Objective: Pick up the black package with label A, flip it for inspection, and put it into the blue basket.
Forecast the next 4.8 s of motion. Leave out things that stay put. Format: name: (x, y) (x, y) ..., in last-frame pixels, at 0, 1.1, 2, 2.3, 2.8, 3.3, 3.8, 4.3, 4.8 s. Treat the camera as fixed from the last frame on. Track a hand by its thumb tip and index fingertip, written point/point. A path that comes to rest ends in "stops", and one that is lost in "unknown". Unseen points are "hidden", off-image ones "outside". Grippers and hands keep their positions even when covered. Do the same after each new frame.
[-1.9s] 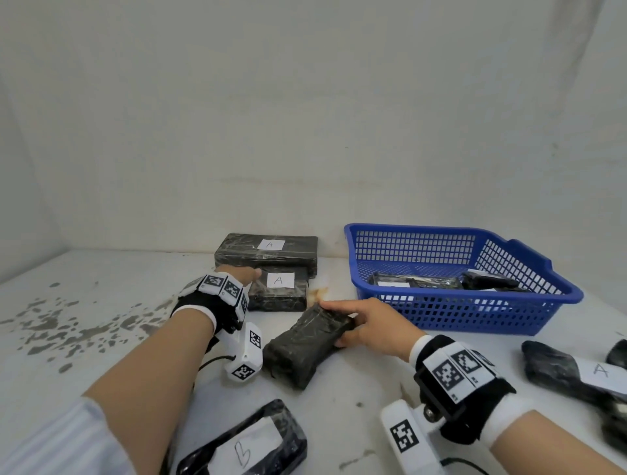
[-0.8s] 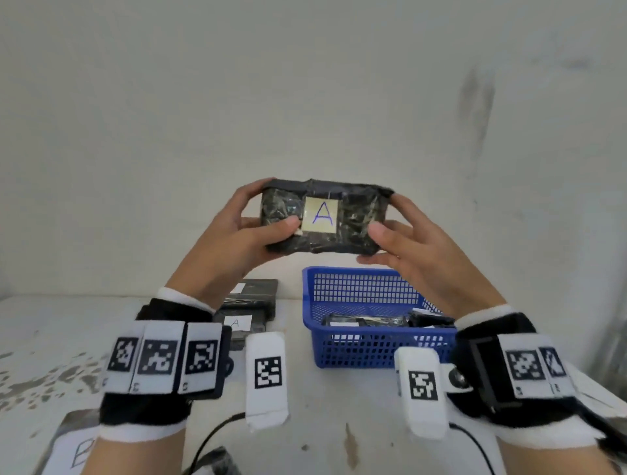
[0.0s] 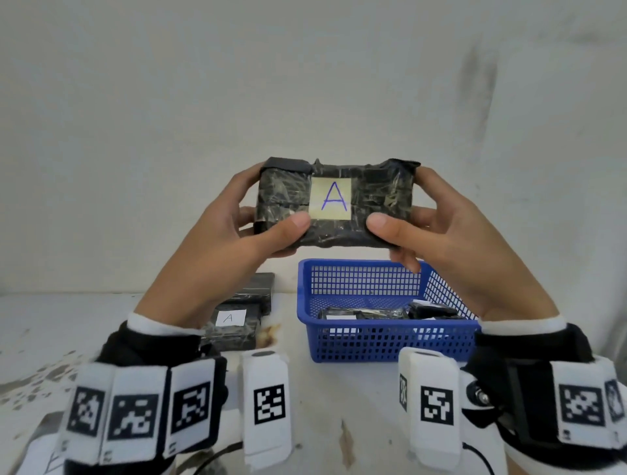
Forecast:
black wrapped package with yellow A label: (335, 203) (342, 203) (349, 218) (344, 204) (337, 209) (336, 212) (330, 200) (329, 205) (338, 210)
left hand: (308, 215)/(288, 158) (320, 193)/(299, 171) (334, 204)/(315, 200) (342, 197)/(310, 181) (309, 182)/(308, 186) (325, 184)/(303, 193) (305, 208)/(269, 158) (293, 183)/(281, 161) (340, 205)/(292, 159)
right hand: (372, 217)/(379, 170) (383, 192)/(375, 168) (368, 199)/(386, 136) (374, 186)/(368, 166) (376, 181)/(365, 189) (349, 212)/(353, 184) (359, 197)/(381, 137) (376, 189)/(369, 155) (352, 224)/(370, 160)

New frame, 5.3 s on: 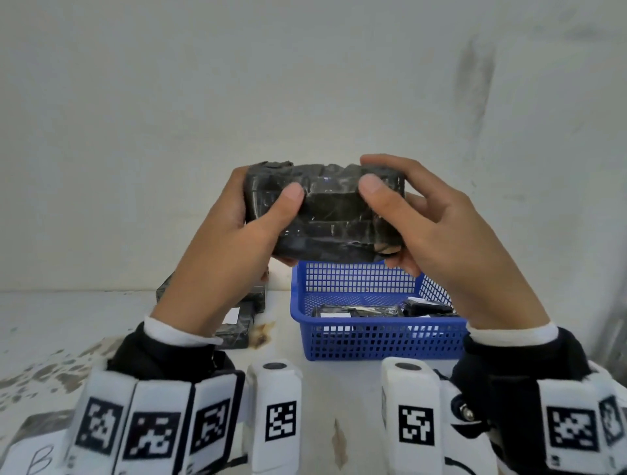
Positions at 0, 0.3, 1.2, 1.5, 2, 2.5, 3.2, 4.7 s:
black wrapped package with yellow A label: (325, 212) (326, 215) (328, 203) (324, 205) (320, 202) (319, 190) (331, 204) (330, 226)
left hand: (297, 176)/(294, 177) (296, 172)/(293, 174) (298, 179)/(292, 183) (314, 188)/(287, 178) (282, 161)/(293, 173) (309, 197)/(277, 161) (316, 193)/(294, 182) (326, 224)/(305, 185)
right hand: (362, 182)/(358, 158) (368, 178)/(356, 164) (369, 167)/(352, 184) (345, 192)/(346, 190) (369, 171)/(343, 170) (355, 201)/(367, 145) (355, 180)/(368, 154) (364, 193)/(366, 197)

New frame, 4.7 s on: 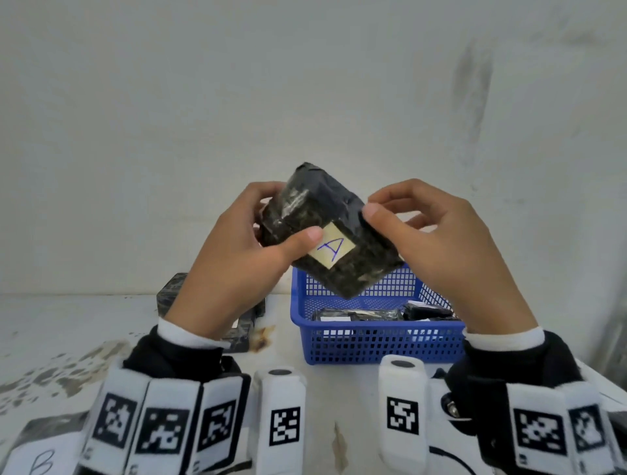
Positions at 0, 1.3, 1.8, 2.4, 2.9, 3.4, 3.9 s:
black wrapped package with yellow A label: (330, 231) (331, 220) (330, 213) (326, 214) (334, 213) (327, 233) (328, 217)
left hand: (325, 229)/(305, 191) (320, 193)/(332, 180) (325, 193)/(326, 191) (328, 208)/(300, 204) (326, 206)/(308, 176) (318, 194)/(311, 193) (332, 201)/(322, 176)
right hand: (363, 199)/(365, 202) (352, 205)/(346, 177) (344, 201)/(335, 183) (336, 213)/(335, 186) (333, 215)/(362, 144) (338, 200)/(343, 161) (350, 190)/(337, 189)

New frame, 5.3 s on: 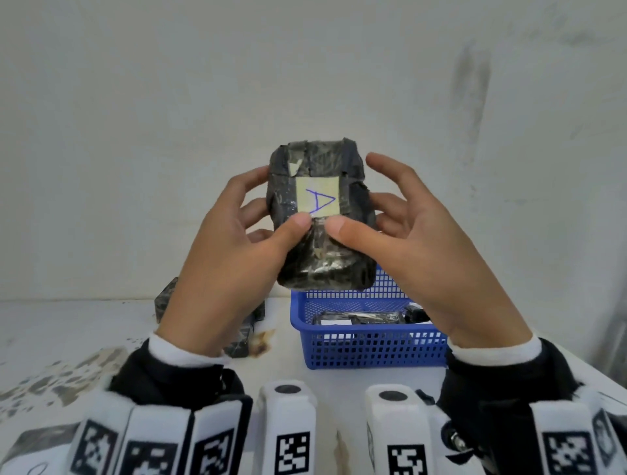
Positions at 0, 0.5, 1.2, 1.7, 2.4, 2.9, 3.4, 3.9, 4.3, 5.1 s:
black wrapped package with yellow A label: (321, 214) (323, 239) (325, 227) (326, 229) (337, 207) (315, 206) (306, 214) (366, 224) (364, 253) (331, 294)
left hand: (310, 207)/(288, 160) (320, 204)/(313, 184) (322, 195)/(322, 196) (316, 191)/(306, 216) (327, 239)/(300, 198) (298, 210)/(272, 155) (289, 195)/(260, 172) (298, 212)/(270, 203) (301, 276)/(283, 266) (294, 300)/(291, 298)
right hand: (324, 225)/(358, 154) (329, 208)/(339, 169) (342, 198)/(336, 189) (336, 204)/(327, 209) (416, 170)/(386, 171) (352, 207)/(346, 174) (343, 204)/(333, 185) (391, 225)/(404, 205) (377, 248)/(390, 251) (348, 296)/(344, 285)

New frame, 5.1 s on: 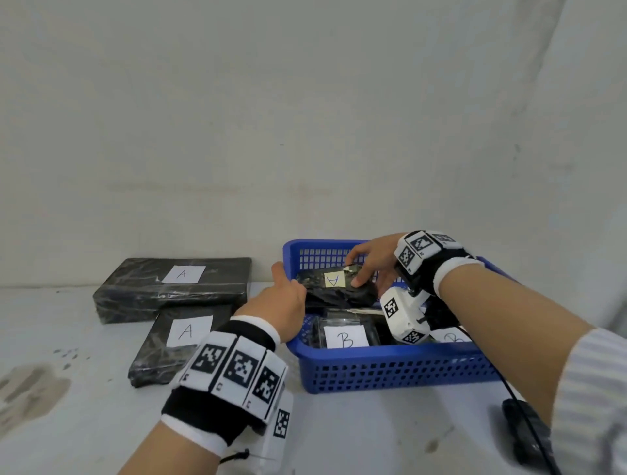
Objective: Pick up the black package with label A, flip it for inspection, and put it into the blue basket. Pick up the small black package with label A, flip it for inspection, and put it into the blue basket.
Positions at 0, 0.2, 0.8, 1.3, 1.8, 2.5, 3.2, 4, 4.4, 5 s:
left hand: (287, 296)/(282, 290) (283, 291)/(280, 291) (301, 288)/(314, 324) (372, 449)/(380, 454) (573, 412)/(540, 314) unknown
right hand: (355, 287)/(348, 269) (352, 279)/(350, 256) (513, 290)/(514, 298) outside outside (487, 270)/(486, 68) (535, 288)/(556, 58) unknown

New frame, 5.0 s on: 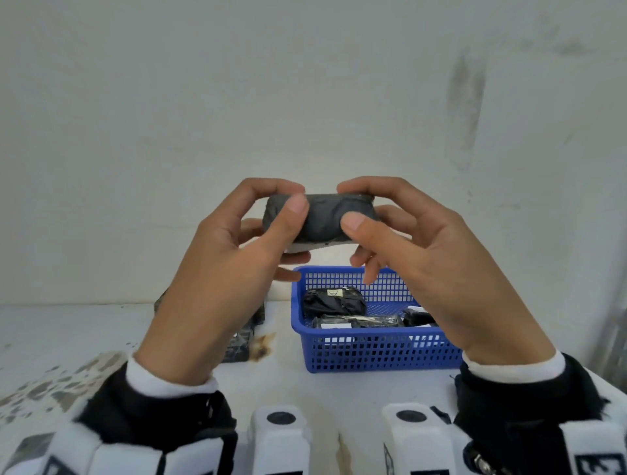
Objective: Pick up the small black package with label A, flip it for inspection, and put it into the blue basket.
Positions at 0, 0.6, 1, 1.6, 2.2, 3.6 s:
left hand: (310, 200)/(317, 197) (337, 220)/(303, 185) (315, 216)/(314, 185) (318, 207)/(313, 190) (296, 205)/(312, 212) (316, 225)/(313, 192)
right hand: (343, 220)/(333, 195) (348, 218)/(350, 164) (353, 222)/(341, 180) (345, 218)/(344, 171) (352, 207)/(341, 202) (333, 234)/(332, 192)

